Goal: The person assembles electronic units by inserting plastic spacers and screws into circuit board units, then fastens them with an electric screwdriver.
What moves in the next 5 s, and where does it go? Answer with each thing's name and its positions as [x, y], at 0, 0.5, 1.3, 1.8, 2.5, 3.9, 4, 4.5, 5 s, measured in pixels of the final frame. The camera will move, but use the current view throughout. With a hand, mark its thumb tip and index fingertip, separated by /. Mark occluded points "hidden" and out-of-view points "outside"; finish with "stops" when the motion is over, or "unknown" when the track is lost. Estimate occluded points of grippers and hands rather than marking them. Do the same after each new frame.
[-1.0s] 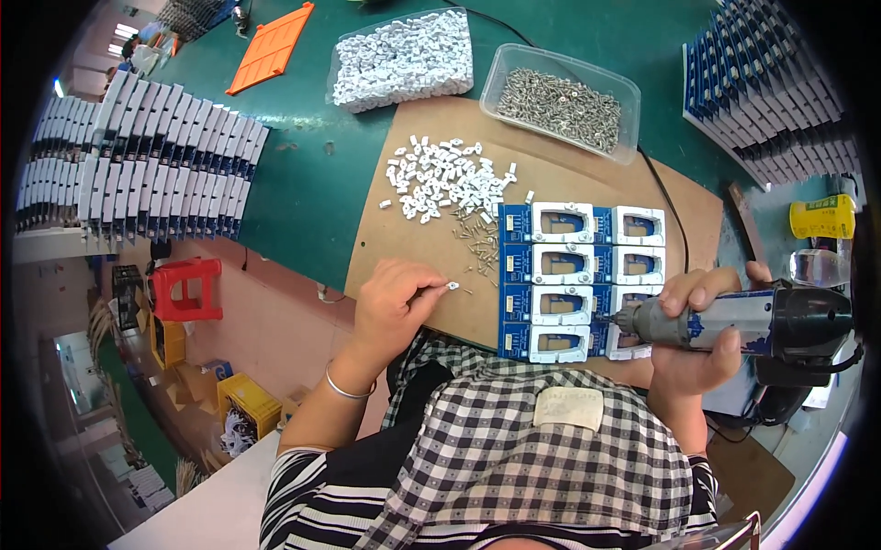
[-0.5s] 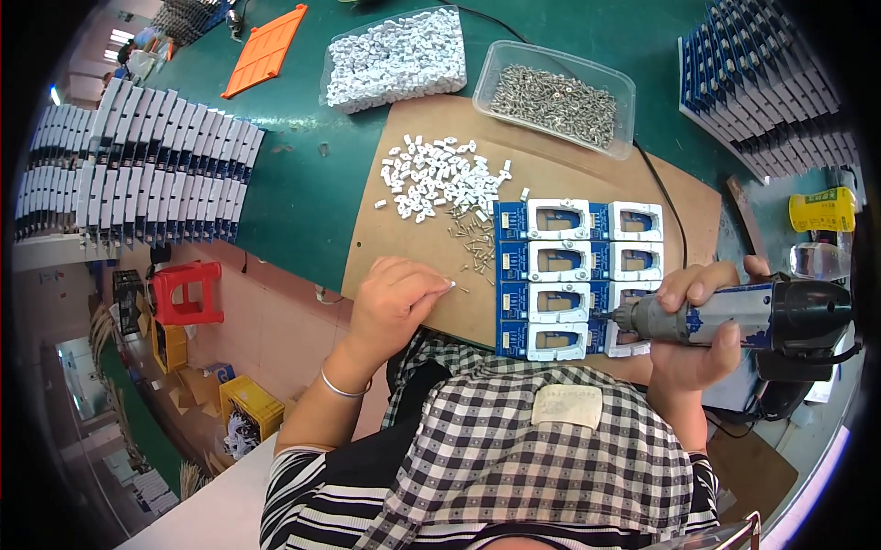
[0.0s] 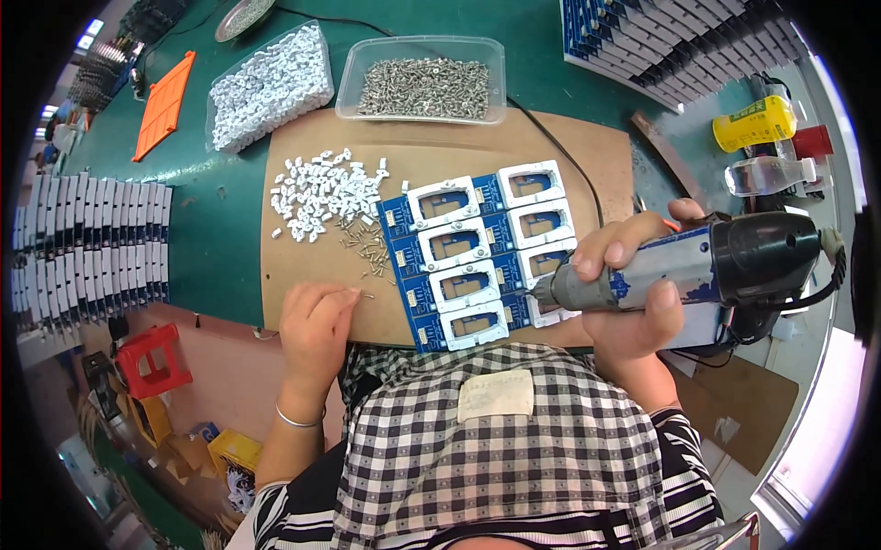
electric screwdriver: [686, 267] [675, 307] [577, 371] [509, 398] [665, 276] [639, 292] [638, 290] [649, 284] [706, 285]
small white plastic spacer: [402, 303] [443, 312] [462, 302] [465, 305] hidden hidden hidden hidden hidden
small white plastic spacer: hidden hidden hidden hidden hidden [348, 281] [348, 281] [391, 288] [445, 296]
left hand: [352, 301]/[353, 295] [433, 313]/[433, 310] [446, 312]/[444, 300] [450, 318]/[450, 295] [316, 239]/[309, 233] [338, 289]/[323, 271] [339, 290]/[324, 271] [336, 288]/[338, 279] [434, 305]/[438, 288]
right hand: [674, 290]/[673, 182] [659, 339]/[661, 201] [525, 423]/[569, 245] [461, 445]/[484, 324] [689, 304]/[672, 172] [621, 334]/[623, 194] [621, 334]/[625, 194] [620, 330]/[636, 195] [708, 312]/[697, 196]

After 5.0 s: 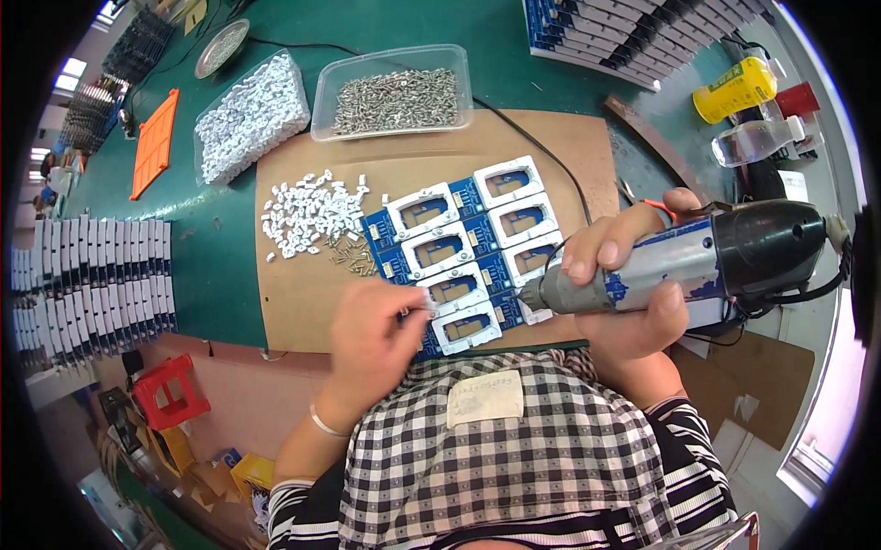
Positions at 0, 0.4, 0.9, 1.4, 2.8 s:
electric screwdriver: [684, 261] [682, 274] [655, 311] [599, 324] [645, 304]
small white plastic spacer: [429, 302] [477, 281] [480, 284] hidden hidden
left hand: [421, 312]/[421, 295] [465, 301]/[475, 270] [471, 301]/[479, 269] [476, 296]/[482, 261] [366, 316]/[365, 303]
right hand: [686, 290]/[666, 169] [669, 310]/[667, 182] [570, 357]/[611, 219] [497, 351]/[520, 230] [625, 356]/[636, 189]

